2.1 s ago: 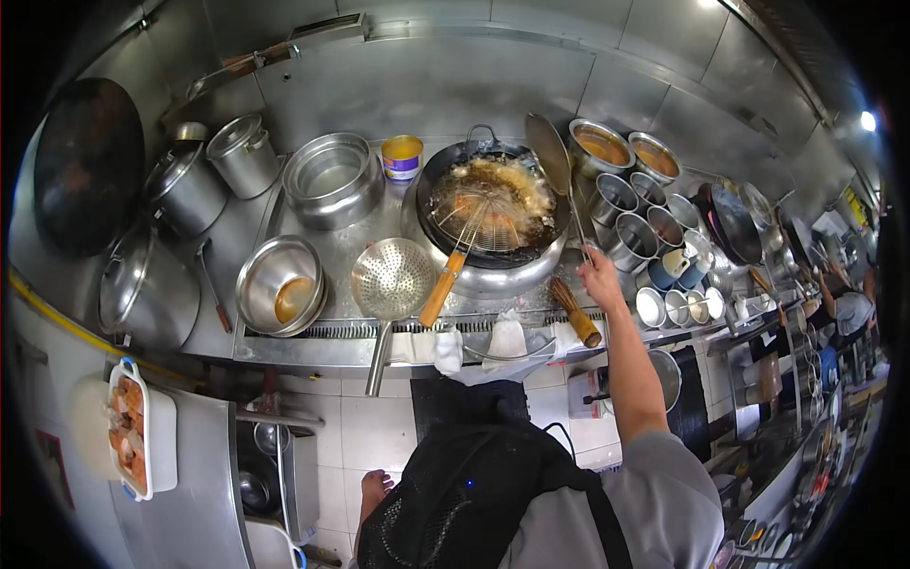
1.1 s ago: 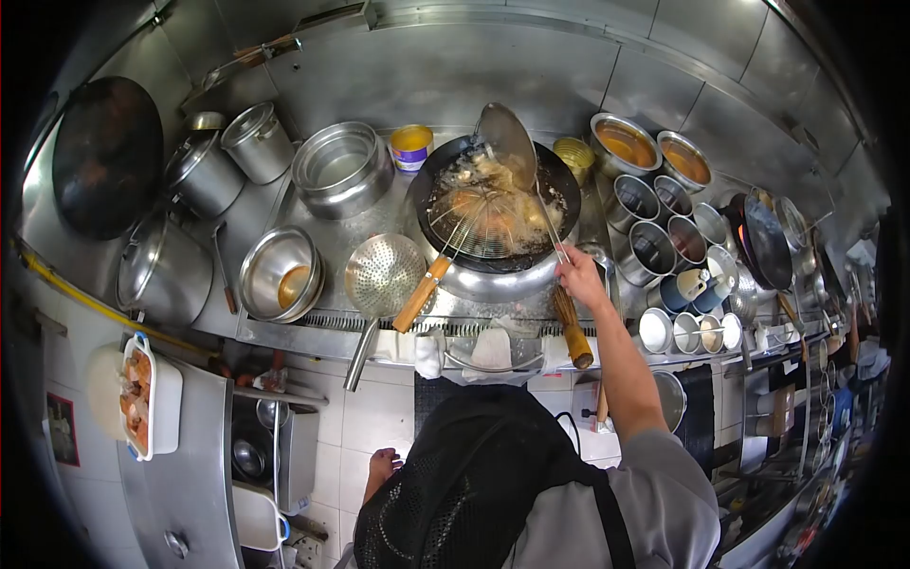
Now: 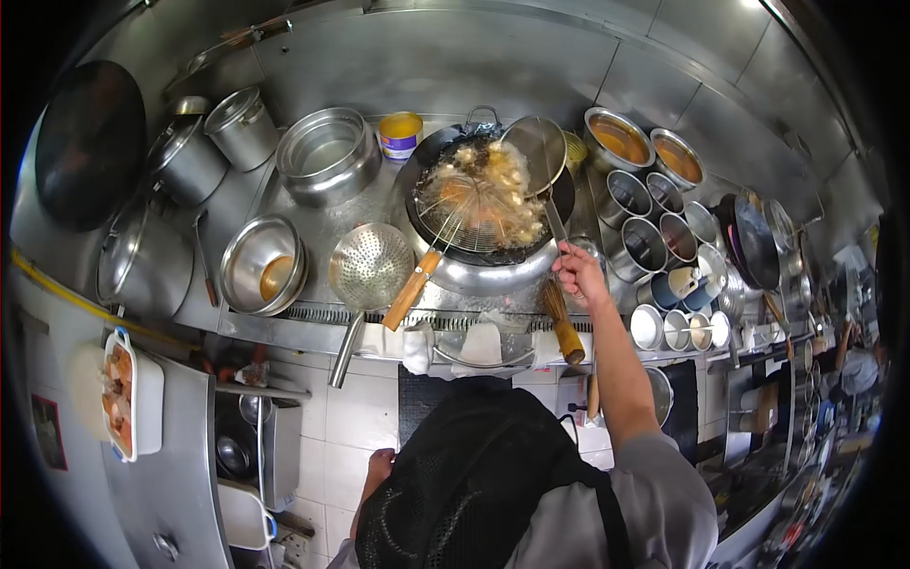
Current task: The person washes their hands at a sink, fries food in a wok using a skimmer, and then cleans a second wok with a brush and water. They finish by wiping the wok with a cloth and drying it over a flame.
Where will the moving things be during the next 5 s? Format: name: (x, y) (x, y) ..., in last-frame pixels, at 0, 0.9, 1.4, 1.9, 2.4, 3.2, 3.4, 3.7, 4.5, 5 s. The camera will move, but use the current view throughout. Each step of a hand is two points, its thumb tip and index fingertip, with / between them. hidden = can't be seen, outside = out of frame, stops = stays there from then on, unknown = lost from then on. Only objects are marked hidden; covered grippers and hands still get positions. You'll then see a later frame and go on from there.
fine mesh skimmer with metal handle: (536, 165) (510, 159) (544, 173) (496, 139) (465, 147) (546, 165) (557, 179) (543, 179) (505, 151) (551, 157)
wire spider strainer with wooden handle: (439, 243) (439, 243) (439, 243) (439, 243) (439, 243) (446, 242) (442, 241) (446, 241) (459, 238) (457, 246)
left hand: (396, 447)/(396, 443) (393, 416)/(396, 414) (408, 415)/(411, 416) (389, 421)/(390, 420) (388, 446)/(392, 446) (411, 311)/(401, 288) (419, 301)/(411, 273) (428, 303)/(420, 274) (431, 324)/(417, 299) (402, 365)/(392, 350)
right hand: (565, 257)/(560, 241) (575, 264)/(567, 245) (565, 282)/(564, 262) (551, 253)/(544, 230) (561, 241)/(547, 223) (603, 286)/(598, 264) (609, 310)/(600, 284) (596, 300)/(590, 279) (568, 249)/(561, 227) (590, 259)/(584, 240)

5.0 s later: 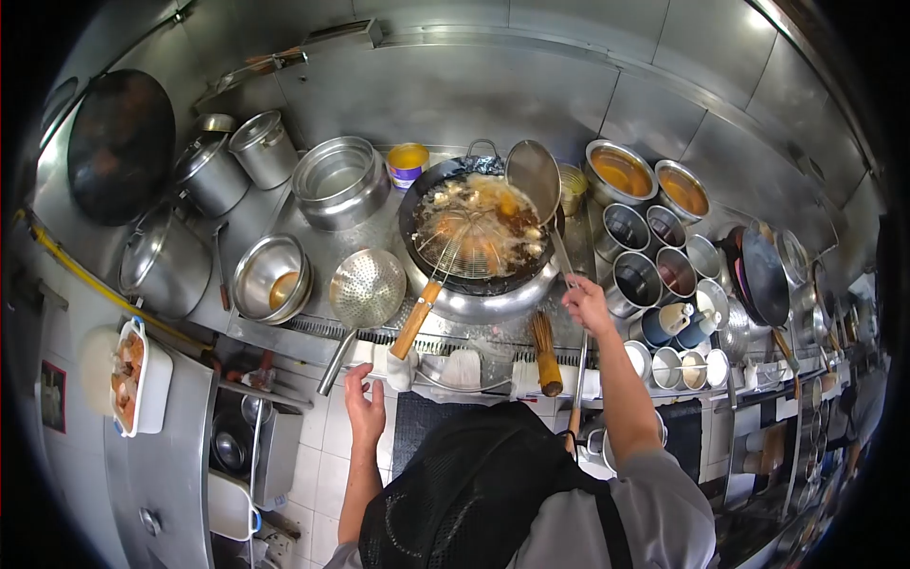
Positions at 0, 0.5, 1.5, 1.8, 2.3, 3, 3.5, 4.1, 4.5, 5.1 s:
fine mesh skimmer with metal handle: (536, 191) (504, 172) (469, 188) (512, 184) (529, 190) (475, 170) (514, 184) (548, 181) (533, 201) (494, 168)
left hand: (377, 379)/(369, 364) (393, 392)/(388, 378) (390, 401)/(386, 388) (391, 398)/(388, 385) (390, 391)/(387, 379) (387, 393)/(384, 382) (379, 395)/(376, 383) (387, 387)/(385, 374) (387, 394)/(385, 382) (387, 396)/(383, 383)
right hand: (571, 292)/(567, 274) (557, 274)/(549, 255) (548, 279)/(541, 259) (571, 295)/(567, 274) (542, 286)/(539, 268) (543, 277)/(534, 257) (576, 302)/(569, 282) (580, 309)/(579, 288) (539, 293)/(538, 277) (532, 276)/(527, 257)

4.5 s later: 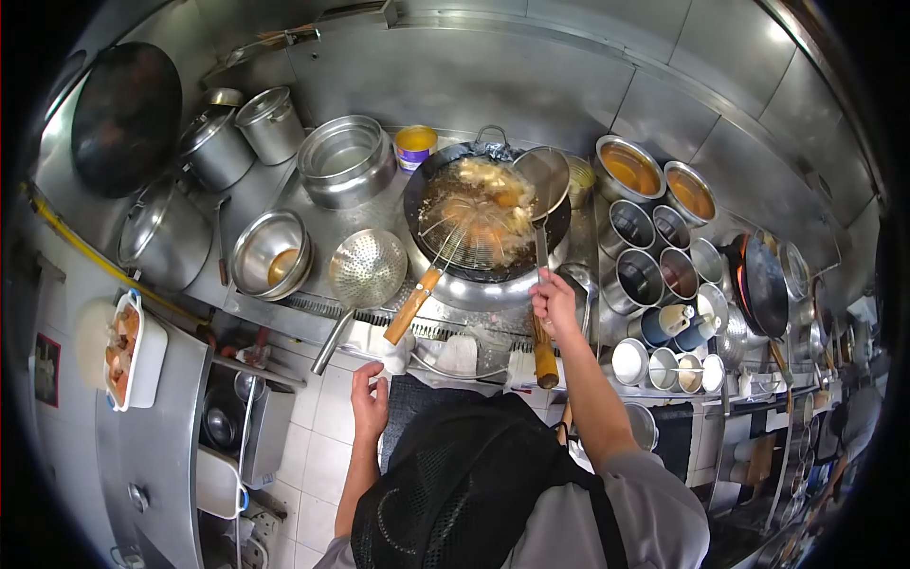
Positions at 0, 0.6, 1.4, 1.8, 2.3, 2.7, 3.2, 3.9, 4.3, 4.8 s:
fine mesh skimmer with metal handle: (540, 191) (504, 154) (481, 158) (558, 165) (524, 175) (481, 158) (467, 173) (487, 176) (551, 170) (530, 180)
right hand: (541, 283)/(541, 267) (536, 265)/(532, 246) (533, 274)/(528, 253) (576, 290)/(575, 267) (535, 269)/(533, 252) (534, 266)/(527, 247) (543, 265)/(534, 249) (554, 267)/(546, 248) (574, 288)/(573, 267) (537, 266)/(536, 250)

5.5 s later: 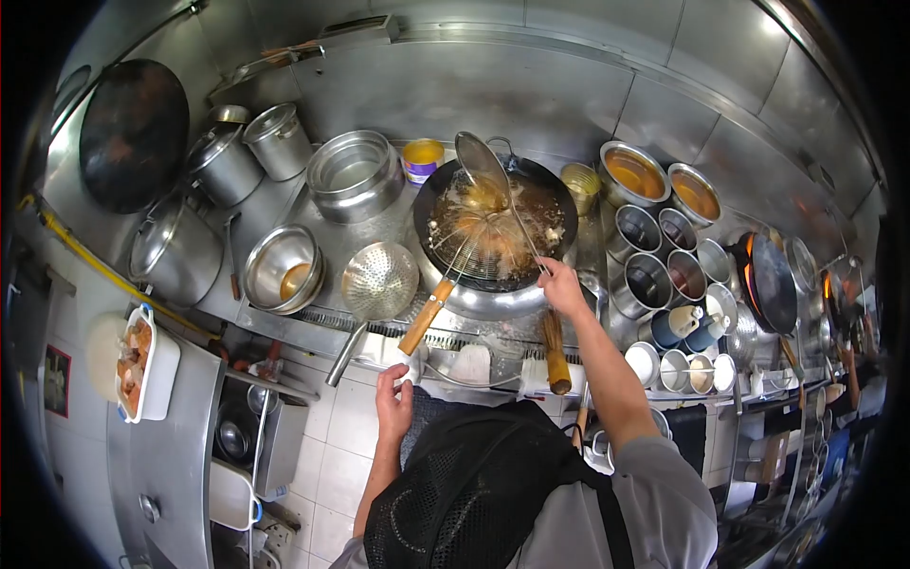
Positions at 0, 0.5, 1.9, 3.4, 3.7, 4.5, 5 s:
fine mesh skimmer with metal handle: (489, 179) (508, 176) (481, 171) (564, 192) (540, 193) (570, 186) (578, 200)
right hand: (541, 273)/(535, 253) (554, 286)/(550, 265) (546, 271)/(538, 252) (587, 301)/(586, 280) (552, 281)/(549, 266) (620, 309)/(614, 288) (585, 296)/(584, 279)

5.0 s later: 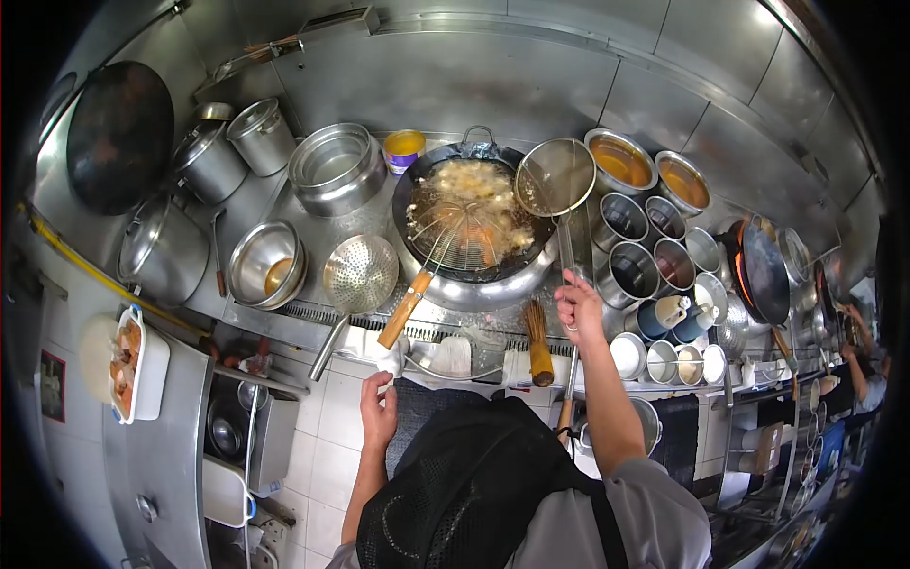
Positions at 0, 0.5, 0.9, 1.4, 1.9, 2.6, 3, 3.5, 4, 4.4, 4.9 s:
fine mesh skimmer with metal handle: (557, 188) (564, 165) (575, 141) (521, 138) (451, 191) (497, 159) (459, 194) (507, 219) (531, 203) (530, 222) (517, 193)
left hand: (393, 386)/(391, 374) (400, 382)/(397, 370) (401, 383)/(398, 371) (402, 370)/(400, 358) (383, 366)/(382, 353) (397, 329)/(383, 299) (416, 337)/(406, 304) (420, 335)/(409, 303) (424, 321)/(411, 291) (408, 323)/(400, 293) (428, 336)/(415, 305)
right hand: (565, 287)/(564, 269) (578, 259)/(575, 242) (592, 221)/(591, 206) (588, 257)/(578, 238) (560, 241)/(544, 228) (576, 283)/(568, 259) (558, 297)/(550, 273) (592, 335)/(581, 312) (577, 337)/(574, 312) (584, 342)/(581, 320) (562, 328)/(557, 305)

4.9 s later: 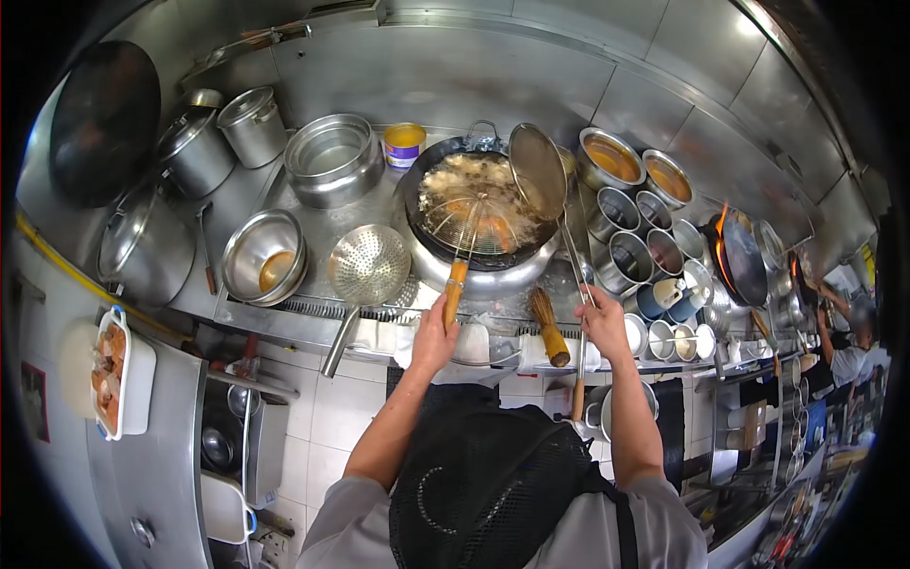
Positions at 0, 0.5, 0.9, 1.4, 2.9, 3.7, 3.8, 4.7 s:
fine mesh skimmer with metal handle: (543, 182) (466, 166) (448, 162) (449, 180) (478, 166) (440, 168) (434, 176) (449, 200)
left hand: (454, 322)/(440, 291) (471, 328)/(452, 293) (467, 330)/(448, 296) (472, 328)/(452, 293) (471, 319)/(454, 291) (475, 322)/(457, 295) (477, 323)/(458, 297) (472, 331)/(455, 303)
right hand: (588, 305)/(580, 285) (534, 267)/(525, 248) (518, 240)/(508, 228) (478, 263)/(478, 250) (582, 237)/(569, 221) (500, 257)/(491, 245) (499, 264)/(491, 252) (469, 280)/(471, 267)

